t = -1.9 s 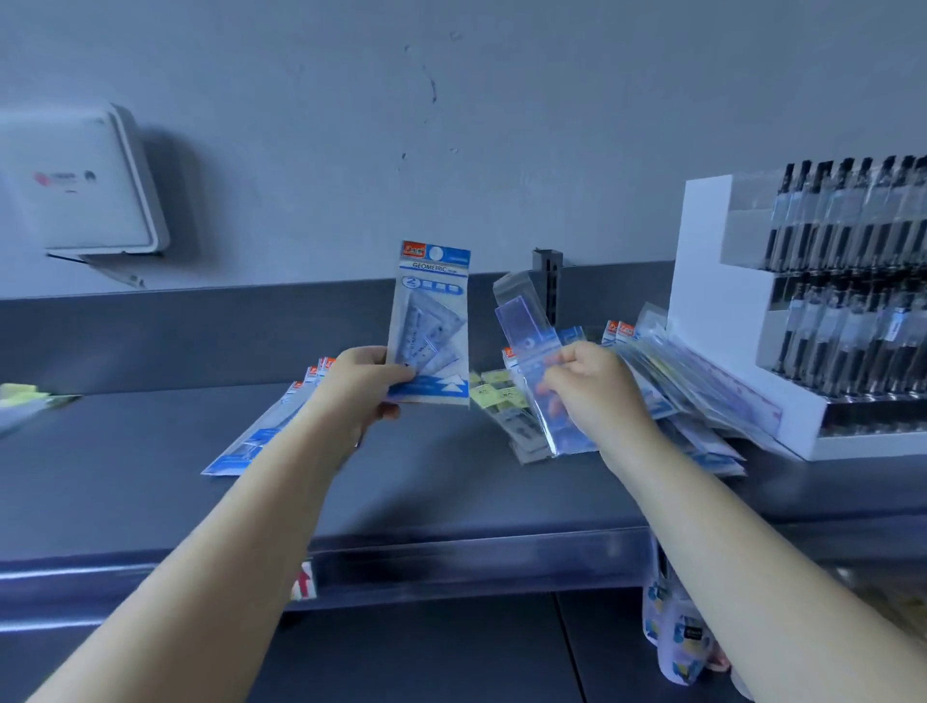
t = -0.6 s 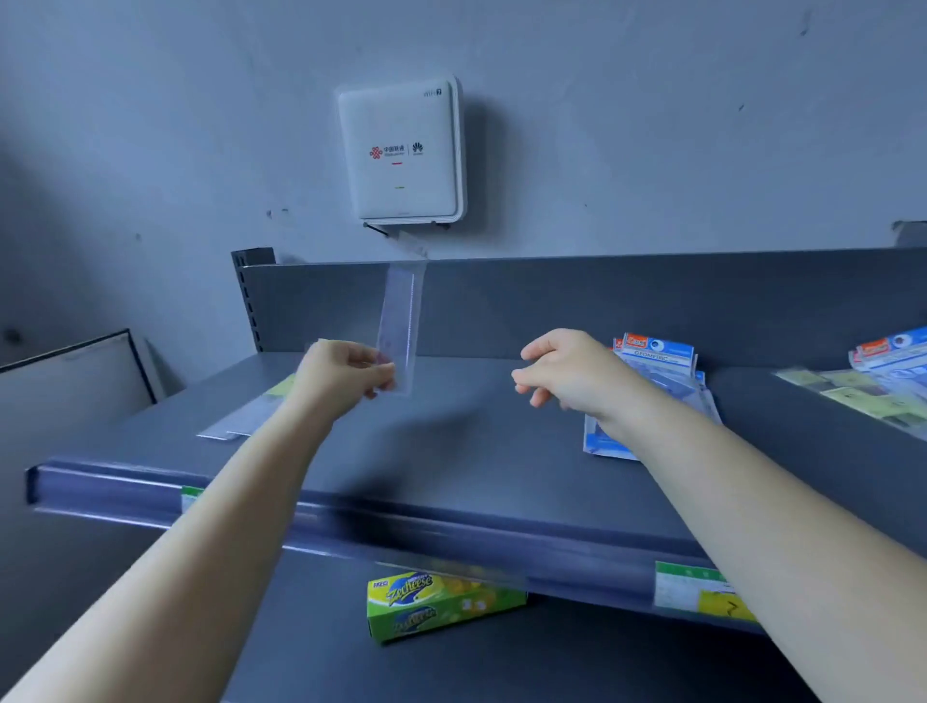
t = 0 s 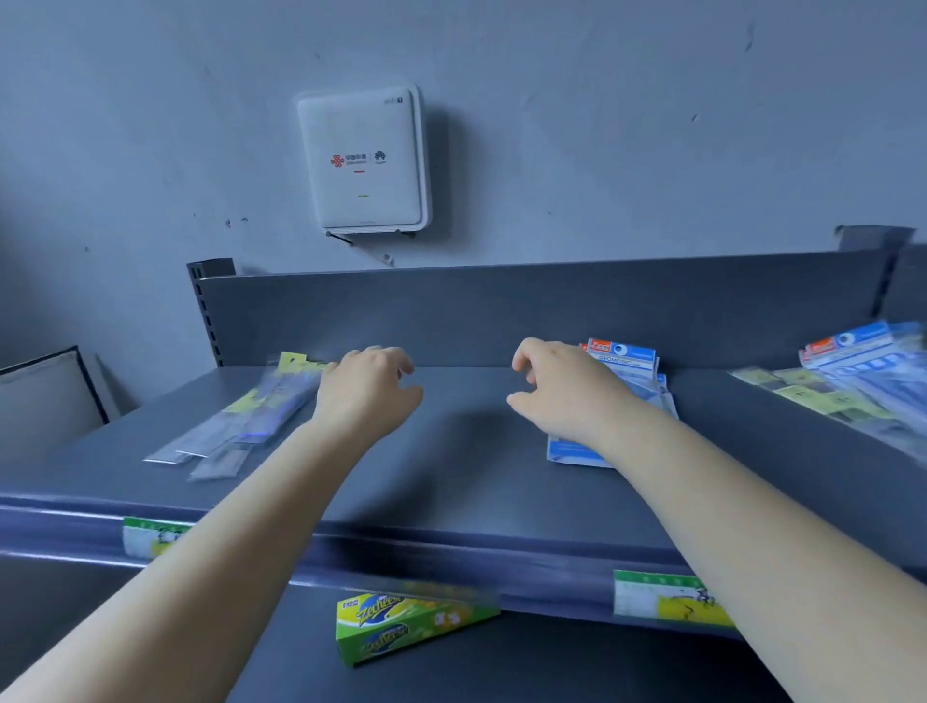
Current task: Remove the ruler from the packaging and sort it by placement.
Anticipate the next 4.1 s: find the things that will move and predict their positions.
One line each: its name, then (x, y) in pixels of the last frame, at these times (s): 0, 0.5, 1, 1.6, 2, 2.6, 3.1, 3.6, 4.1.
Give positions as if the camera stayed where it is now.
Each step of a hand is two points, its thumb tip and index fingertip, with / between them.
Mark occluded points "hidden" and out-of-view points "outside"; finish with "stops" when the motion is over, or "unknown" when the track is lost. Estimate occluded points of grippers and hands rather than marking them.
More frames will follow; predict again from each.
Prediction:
blue set square pack: hidden outside outside outside outside outside outside (844, 333) (645, 401)
clear ruler with yellow label: (811, 399) (811, 399) (811, 399) (829, 426) (850, 423) (809, 419) (827, 421) (748, 335) (548, 333)
clear ruler with yellow label: outside outside outside outside outside (904, 428) (888, 435) (840, 435) (840, 435)
left hand: (416, 378)/(409, 358) (773, 384)/(757, 366) outside/(812, 395) (908, 445)/(801, 431) (917, 432)/(801, 409) (859, 435)/(779, 427) (815, 447)/(779, 423) (728, 359)/(737, 344) (546, 347)/(543, 340)
right hand: (515, 388)/(513, 367) (824, 390)/(815, 372) outside outside outside outside outside (855, 384)/(855, 360) (631, 376)/(612, 340)

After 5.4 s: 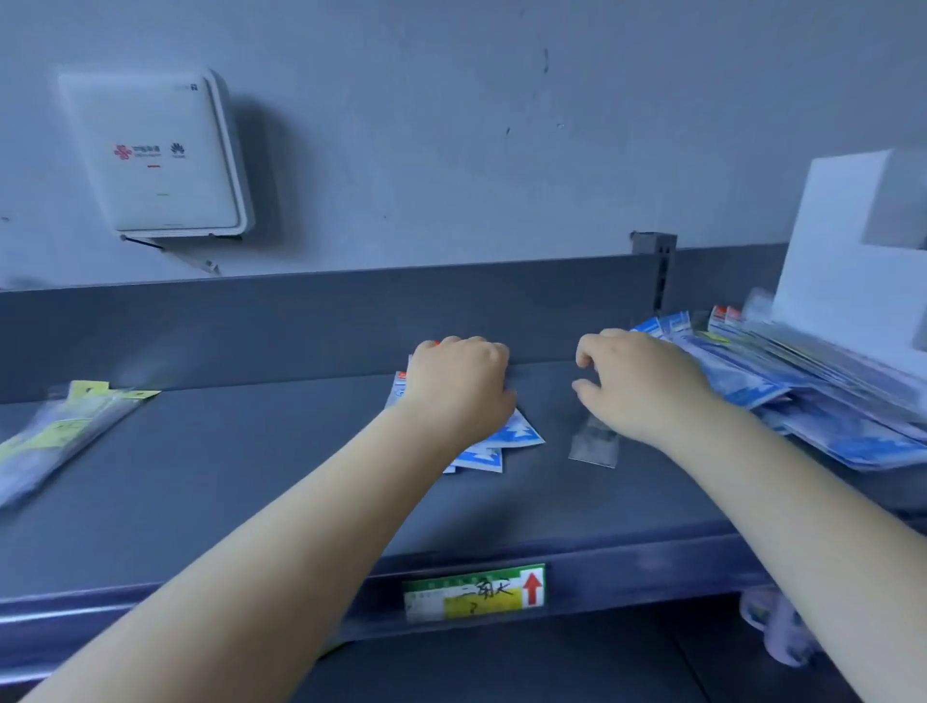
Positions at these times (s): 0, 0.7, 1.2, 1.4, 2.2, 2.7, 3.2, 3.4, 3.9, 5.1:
clear ruler with yellow label: (598, 432) (632, 414) (598, 385) (614, 368) (543, 305) (314, 352) (19, 442) (29, 446) (29, 446) hidden
blue set square pack: (713, 368) (689, 371) (677, 369) (656, 380) (614, 337) (477, 411) (490, 413) stops
left hand: (501, 371)/(494, 359) (616, 431)/(594, 414) (570, 403)/(577, 409) (590, 396)/(605, 387) (523, 361)/(546, 335) (325, 388)/(323, 366) (30, 451)/(14, 419) (59, 431)/(71, 411) (401, 372)/(398, 356) (719, 390)/(646, 363)
right hand: (574, 362)/(577, 352) (712, 384)/(729, 362) (662, 394)/(723, 400) (673, 397)/(697, 388) (642, 348)/(649, 340) (428, 376)/(424, 343) (254, 400)/(242, 376) (284, 396)/(265, 380) (478, 386)/(485, 365) (803, 372)/(781, 364)

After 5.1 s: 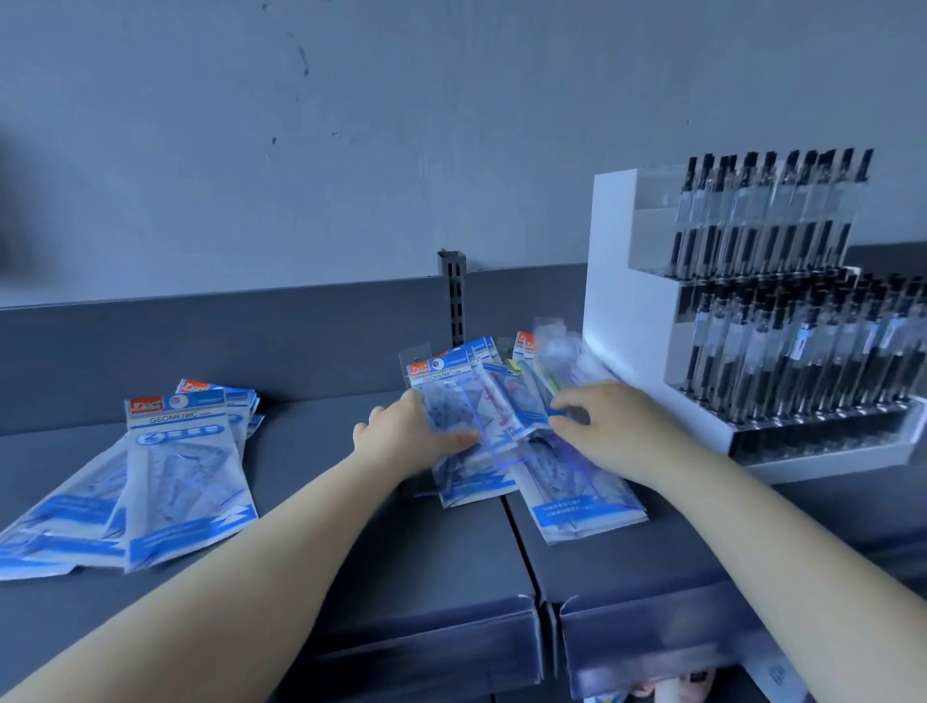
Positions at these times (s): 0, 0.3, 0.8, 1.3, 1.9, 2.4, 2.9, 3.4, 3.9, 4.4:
clear ruler in clear sleeve: (430, 406) (420, 396) (428, 409) (418, 350) (172, 353) outside outside outside outside hidden
purple ruler in clear sleeve: (579, 370) (579, 370) (541, 372) (549, 350) (381, 315) outside outside outside stops
left hand: (476, 431)/(422, 398) (454, 427)/(418, 395) (423, 412)/(417, 419) (413, 404)/(417, 389) (287, 394)/(262, 385) outside outside outside (119, 429)/(129, 408) (411, 434)/(395, 414)
right hand: (548, 411)/(543, 398) (543, 396)/(520, 386) (556, 391)/(581, 401) (548, 388)/(586, 358) (371, 347)/(399, 359) outside outside outside (181, 420)/(197, 401) (463, 424)/(470, 399)

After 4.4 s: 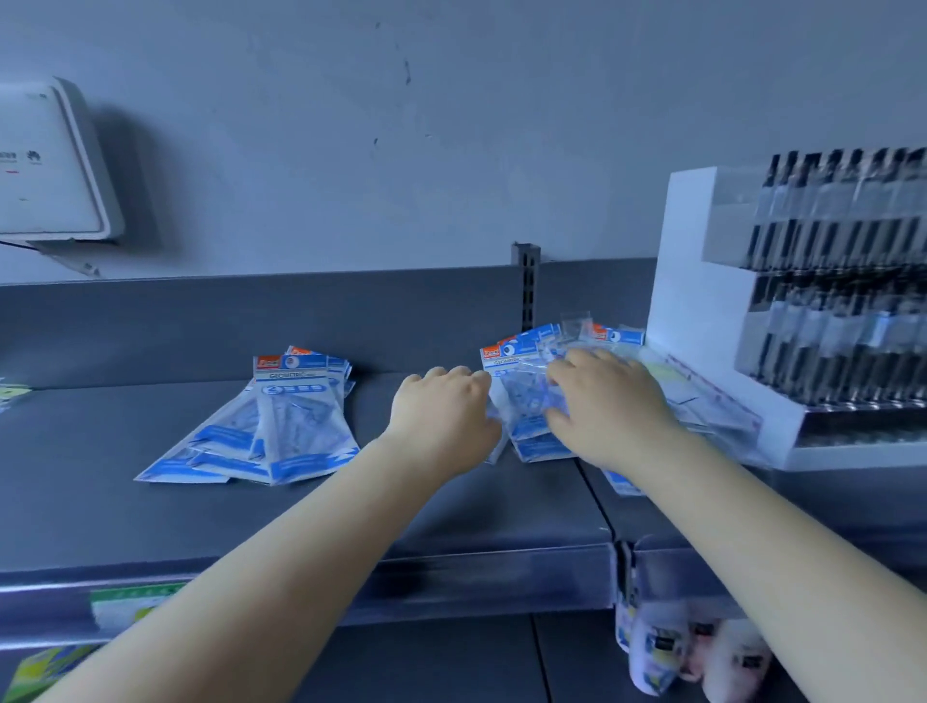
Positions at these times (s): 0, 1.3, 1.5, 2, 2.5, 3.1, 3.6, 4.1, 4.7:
clear ruler in clear sleeve: hidden (499, 372) (452, 357) (178, 348) outside outside hidden hidden hidden
clear ruler in clear sleeve: hidden (592, 328) (511, 310) (222, 314) outside outside outside hidden hidden
left hand: (496, 398)/(480, 382) (485, 392)/(487, 374) (441, 379)/(439, 361) (175, 385)/(165, 365) outside outside (178, 378)/(181, 361) (466, 394)/(453, 373) (542, 410)/(492, 420)
right hand: (543, 393)/(548, 373) (627, 353)/(630, 347) (551, 341)/(545, 339) (262, 390)/(237, 366) outside outside (239, 381)/(241, 360) (509, 390)/(512, 372) (563, 387)/(573, 373)

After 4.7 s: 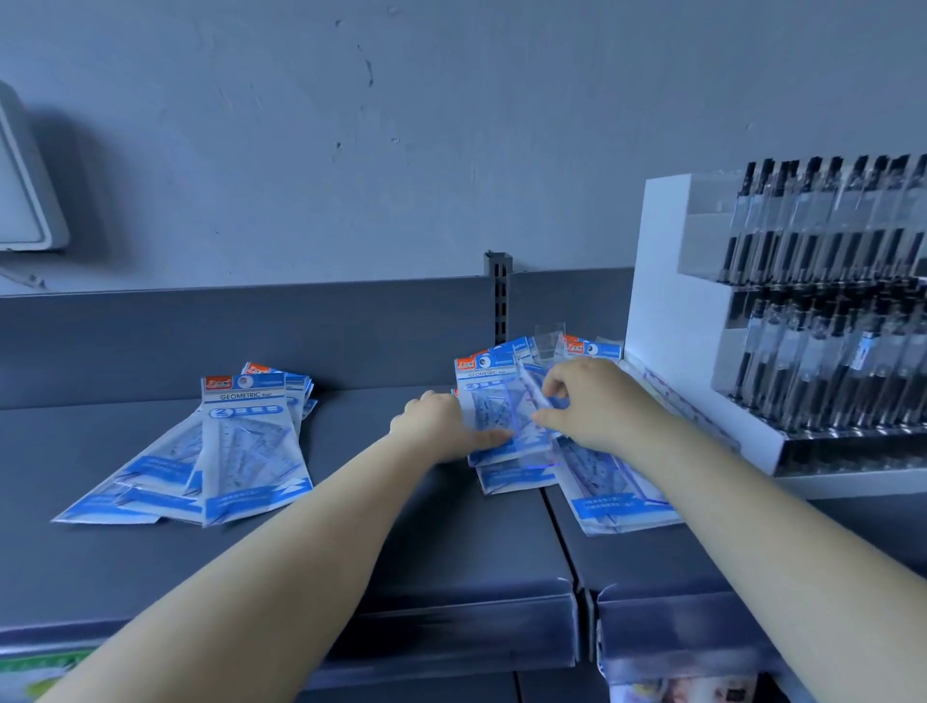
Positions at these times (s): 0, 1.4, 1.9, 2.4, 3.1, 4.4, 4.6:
blue set square pack: (495, 409) (239, 376) (215, 418) stops
purple ruler in clear sleeve: (547, 403) (328, 393) (89, 404) outside outside stops
blue set square pack: hidden (535, 388) (535, 388) (535, 388) (535, 388) (512, 398) (516, 401)
left hand: (510, 432)/(459, 441) (200, 418)/(188, 406) (37, 404)/(39, 407) outside (22, 408)/(36, 388) (504, 417)/(483, 408) (527, 412)/(489, 403)
right hand: (530, 408)/(543, 393) (328, 392)/(328, 380) (107, 410)/(78, 394) outside (79, 411)/(99, 398) (599, 382)/(590, 383) (590, 386)/(591, 384)

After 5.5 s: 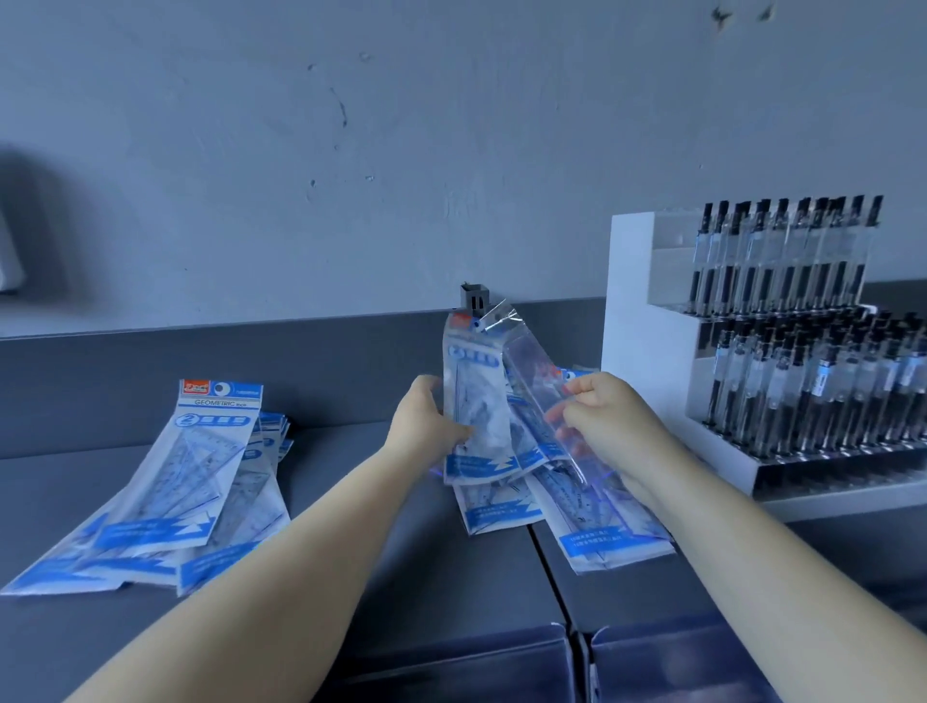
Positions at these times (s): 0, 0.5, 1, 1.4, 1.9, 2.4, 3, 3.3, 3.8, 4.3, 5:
blue set square pack: (478, 399) (265, 405) (164, 468) stops
purple ruler in clear sleeve: (543, 391) (389, 431) (167, 440) outside outside outside hidden hidden hidden hidden hidden
blue set square pack: hidden hidden (499, 420) (499, 420) (499, 420) (499, 420) (499, 420) (499, 420) (505, 422) (506, 422) (410, 386)
clear ruler in clear sleeve: hidden hidden hidden hidden hidden hidden hidden (557, 411) (574, 419) (566, 407) (524, 382)
left hand: (469, 429)/(442, 386) (248, 433)/(241, 404) (117, 458)/(98, 443) outside outside (104, 450)/(122, 426) (471, 444)/(465, 418) (519, 449)/(507, 432) (552, 434)/(521, 444) (546, 433)/(531, 437) (378, 422)/(397, 392)
right hand: (567, 413)/(556, 388) (396, 471)/(397, 416) (195, 476)/(199, 423) outside outside (175, 448)/(191, 425) (536, 428)/(544, 407) (580, 423)/(580, 413) (568, 432)/(616, 431) (603, 415)/(604, 404) (540, 425)/(522, 393)

